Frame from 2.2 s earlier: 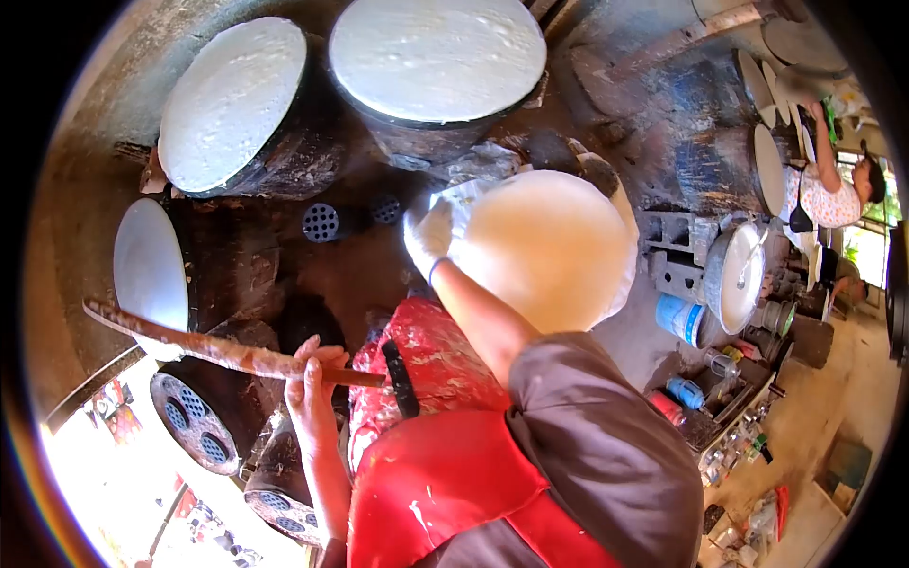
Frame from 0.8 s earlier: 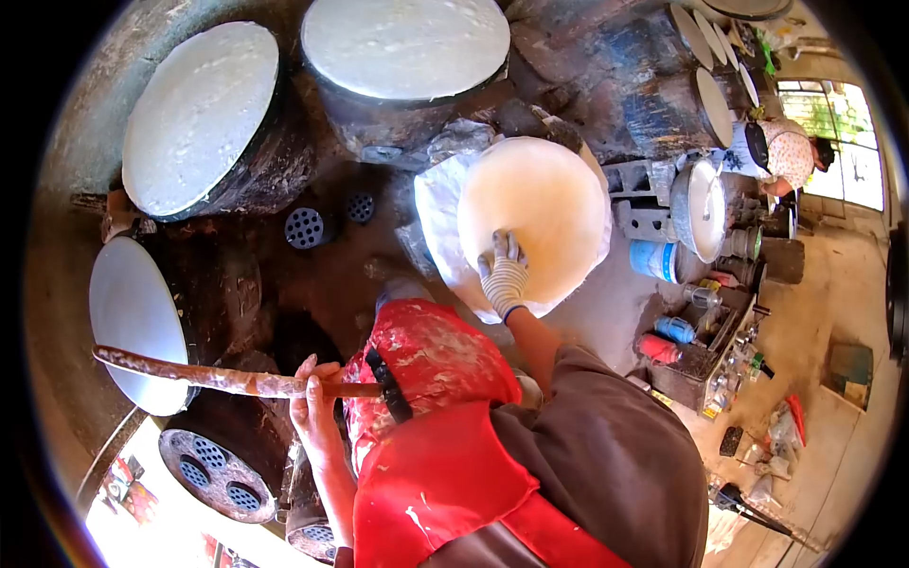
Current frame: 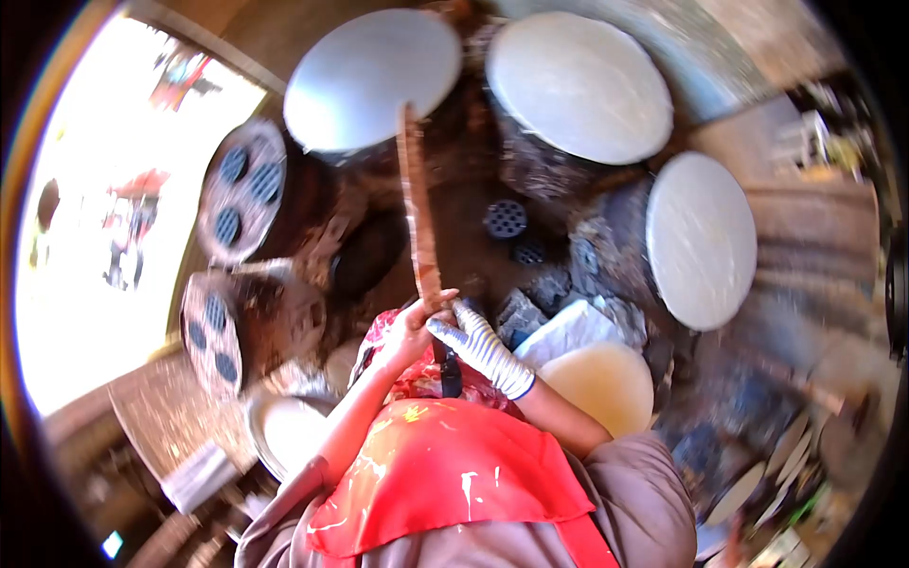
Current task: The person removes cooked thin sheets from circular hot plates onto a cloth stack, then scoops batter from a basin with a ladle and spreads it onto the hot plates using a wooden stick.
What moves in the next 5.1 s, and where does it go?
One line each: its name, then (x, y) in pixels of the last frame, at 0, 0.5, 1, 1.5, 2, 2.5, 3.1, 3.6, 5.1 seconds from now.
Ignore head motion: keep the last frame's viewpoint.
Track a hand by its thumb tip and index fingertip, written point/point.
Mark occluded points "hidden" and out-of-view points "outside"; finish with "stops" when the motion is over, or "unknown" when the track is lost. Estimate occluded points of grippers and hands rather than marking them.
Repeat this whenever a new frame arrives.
long flat wooden stick: (419, 220) (291, 329) (317, 388) (319, 375) (344, 377) (332, 381) (304, 410) (339, 382) hidden
long-handled metal ladle: hidden (357, 462) (357, 462) (357, 462) (357, 462) (347, 456) (346, 516) (360, 474) (350, 465)
left hand: (446, 315)/(453, 294) (338, 372)/(334, 356) (353, 481)/(355, 470) (470, 480)/(471, 476) (456, 511)/(463, 507) (332, 457)/(335, 453) (332, 511)/(338, 511) (342, 465)/(345, 467) (359, 474)/(344, 481)
right hand: (432, 324)/(435, 304) (349, 375)/(343, 355) (326, 388)/(325, 383) (321, 366)/(324, 362) (347, 374)/(353, 375) (350, 380)/(356, 378) (307, 385)/(294, 392) (345, 377)/(347, 368) (346, 452)/(343, 462)

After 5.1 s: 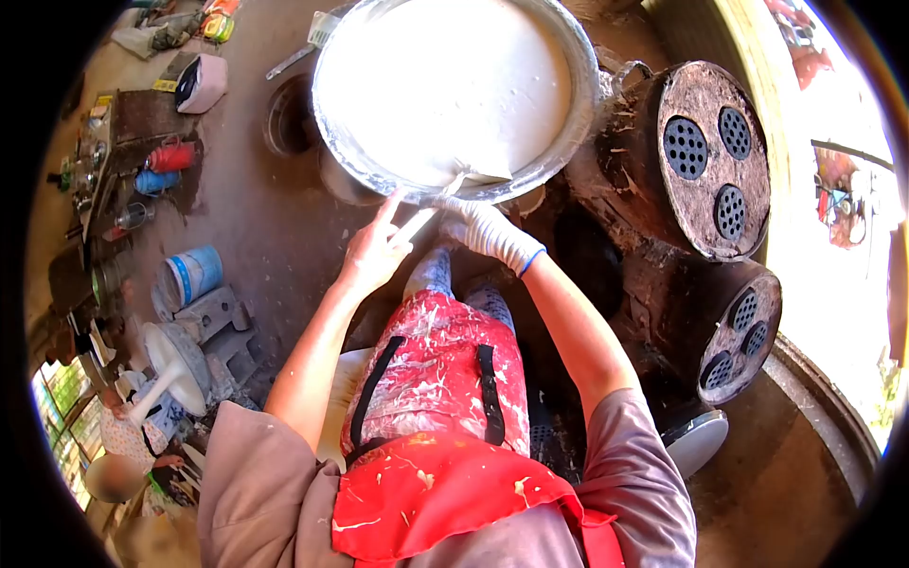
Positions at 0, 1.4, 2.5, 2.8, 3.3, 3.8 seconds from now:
long-handled metal ladle: (420, 219) (436, 224) (469, 243) (467, 245) (466, 217) (395, 212)
left hand: (404, 246)/(394, 189) (432, 247)/(413, 218) (403, 355)/(392, 358) (426, 310)/(411, 286) (477, 202)/(477, 204) (423, 195)/(426, 185)
right hand: (448, 230)/(430, 206) (527, 266)/(524, 253) (477, 300)/(469, 304) (472, 301)/(463, 302) (445, 308)/(481, 273) (522, 222)/(528, 228)

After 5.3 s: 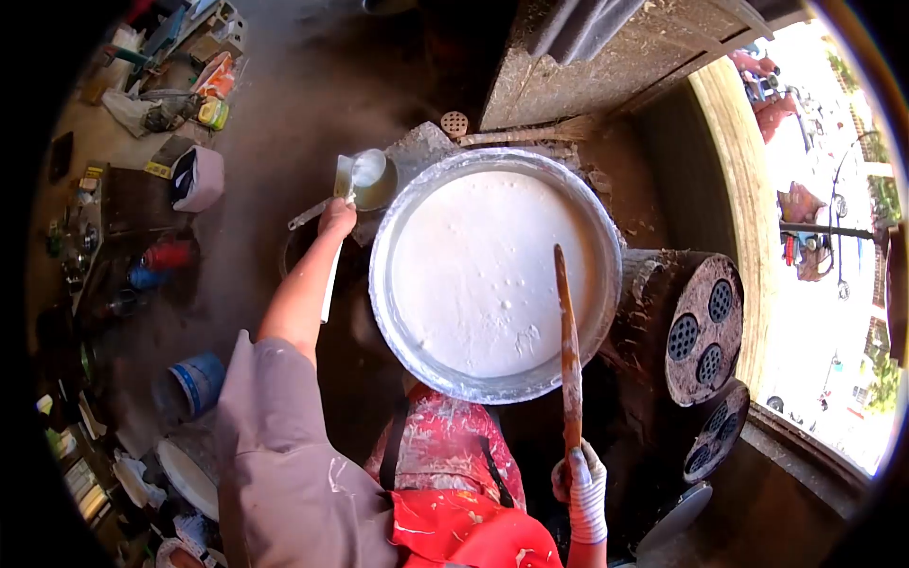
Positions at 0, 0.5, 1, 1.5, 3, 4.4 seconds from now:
long flat wooden stick: (570, 358) (587, 357) (633, 428) (625, 480) outside (620, 524)
long-handled metal ladle: (342, 227) (342, 236) (354, 375) (455, 342) (507, 552) (467, 444)
left hand: (350, 204)/(346, 210) (350, 210)/(352, 217) (383, 348)/(380, 357) (491, 324)/(483, 324) (558, 532)/(572, 505) (489, 425)/(497, 423)
right hand: (577, 450)/(566, 445) (579, 454)/(565, 447) (594, 505)/(585, 487) (610, 506)/(622, 485) outside/(625, 561) (577, 541)/(595, 525)

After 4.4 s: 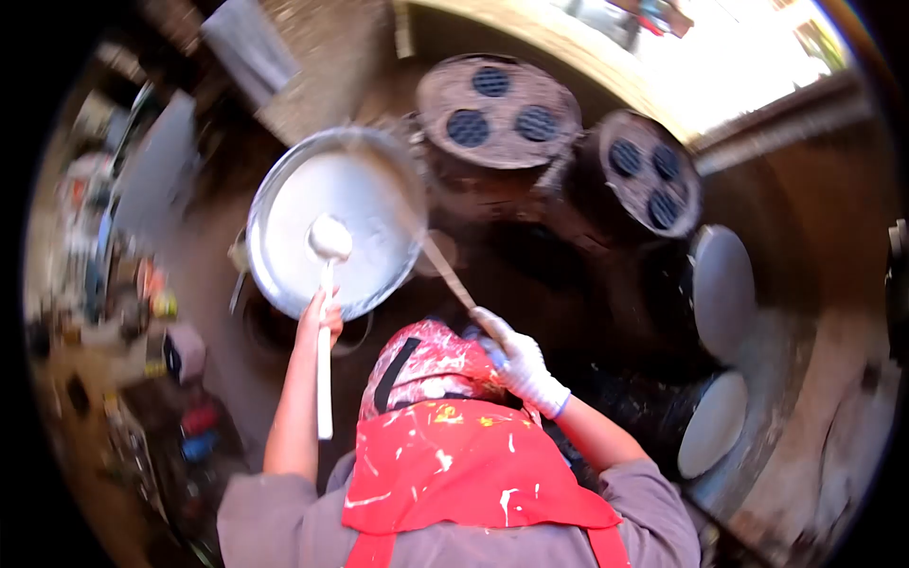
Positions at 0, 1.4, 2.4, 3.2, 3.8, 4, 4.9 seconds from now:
long flat wooden stick: (446, 273) (726, 367) (731, 340) (750, 311) (747, 348) (748, 311) (745, 311)
long-handled metal ladle: (325, 319) (722, 322) (750, 299) (727, 263) (716, 259) (715, 260) (715, 267)
left hand: (323, 293)/(337, 291) (738, 334)/(733, 331) (751, 304)/(757, 304) (739, 270)/(743, 260) (727, 268)/(726, 258) (727, 269)/(724, 260) (730, 264)/(723, 267)
right hand: (482, 343)/(481, 312) (691, 393)/(704, 394) (712, 324)/(712, 337) (727, 315)/(727, 323) (723, 344)/(722, 348) (722, 324)/(724, 325) (726, 336)/(726, 331)

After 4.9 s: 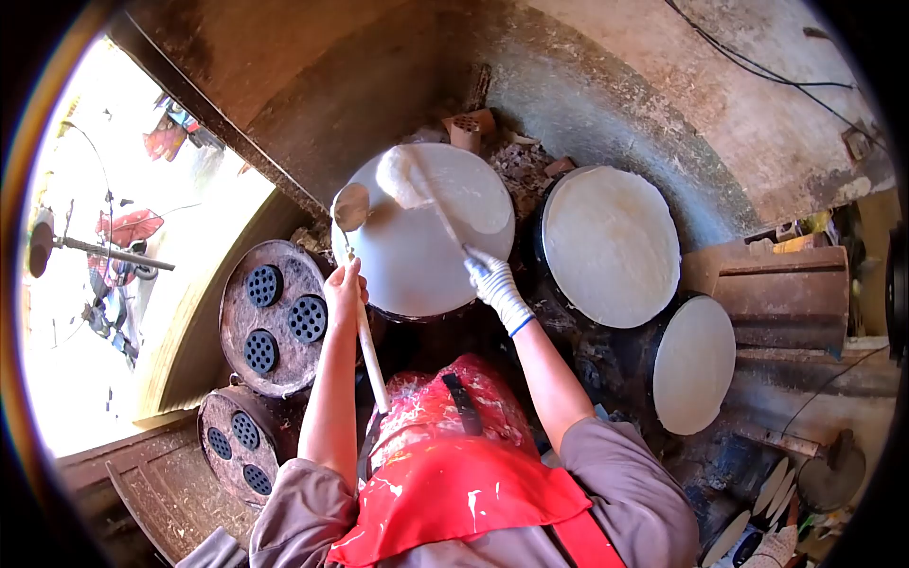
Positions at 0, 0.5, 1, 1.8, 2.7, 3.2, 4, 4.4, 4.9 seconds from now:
long flat wooden stick: (440, 210) (418, 215) (410, 229) (404, 216) (444, 306) (353, 330) (425, 334) (509, 290) (486, 333)
long-handled metal ladle: (357, 295) (342, 309) (339, 321) (328, 351) (346, 387) (309, 403) (328, 419) (368, 423) (395, 421)
left hand: (357, 261)/(363, 269) (336, 278)/(349, 278) (328, 291)/(342, 289) (315, 318)/(327, 318) (356, 369)/(361, 370) (302, 380)/(317, 370) (329, 404)/(338, 398) (368, 414)/(379, 401) (397, 415)/(407, 401)
right hand: (466, 262)/(462, 252) (469, 256)/(462, 248) (480, 254)/(470, 248) (464, 222)/(457, 214) (506, 349)/(505, 329) (361, 352)/(356, 356) (457, 384)/(449, 394) (541, 329)/(533, 347) (539, 348)/(539, 363)

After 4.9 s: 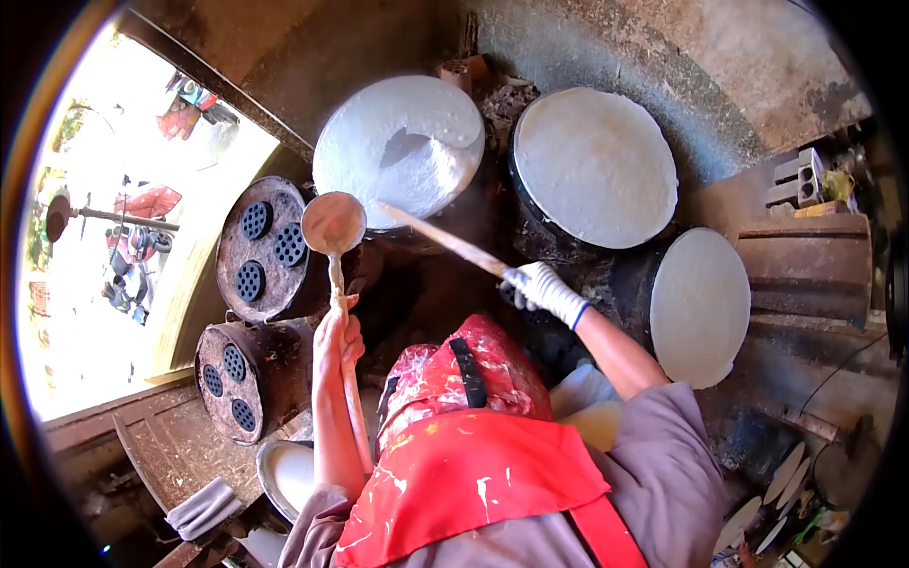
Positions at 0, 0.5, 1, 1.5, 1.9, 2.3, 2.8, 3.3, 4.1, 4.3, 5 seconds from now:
long flat wooden stick: (452, 243) (491, 192) (479, 142) (441, 177) (399, 167) (409, 180) (449, 165) (371, 214) (374, 175) (613, 120) (684, 58)
long-handled metal ladle: (339, 319) (342, 311) (309, 308) (304, 308) (300, 311) (307, 302) (314, 225) (347, 251) (294, 274) (360, 285) (390, 307)
thin round cooked sheet: (595, 168) (595, 168) (595, 168) (595, 168) (595, 168) (595, 168) (595, 168) (595, 168) (595, 168) (595, 168) (619, 160)
left hand: (339, 310)/(355, 300) (338, 304)/(356, 295) (304, 306)/(324, 296) (297, 301)/(319, 293) (290, 305)/(314, 299) (295, 286)/(319, 281) (324, 189)/(334, 198) (350, 209)/(362, 215) (283, 259)/(312, 250) (346, 278)/(378, 274) (378, 304)/(405, 302)
right hand: (508, 259)/(512, 279) (533, 233)/(529, 254) (502, 210)/(505, 184) (452, 230)/(459, 209) (428, 215)/(428, 199) (453, 232)/(454, 212) (500, 213)/(492, 200) (396, 284)/(401, 263) (427, 233)/(427, 205) (619, 168)/(624, 163) (710, 144)/(720, 137)

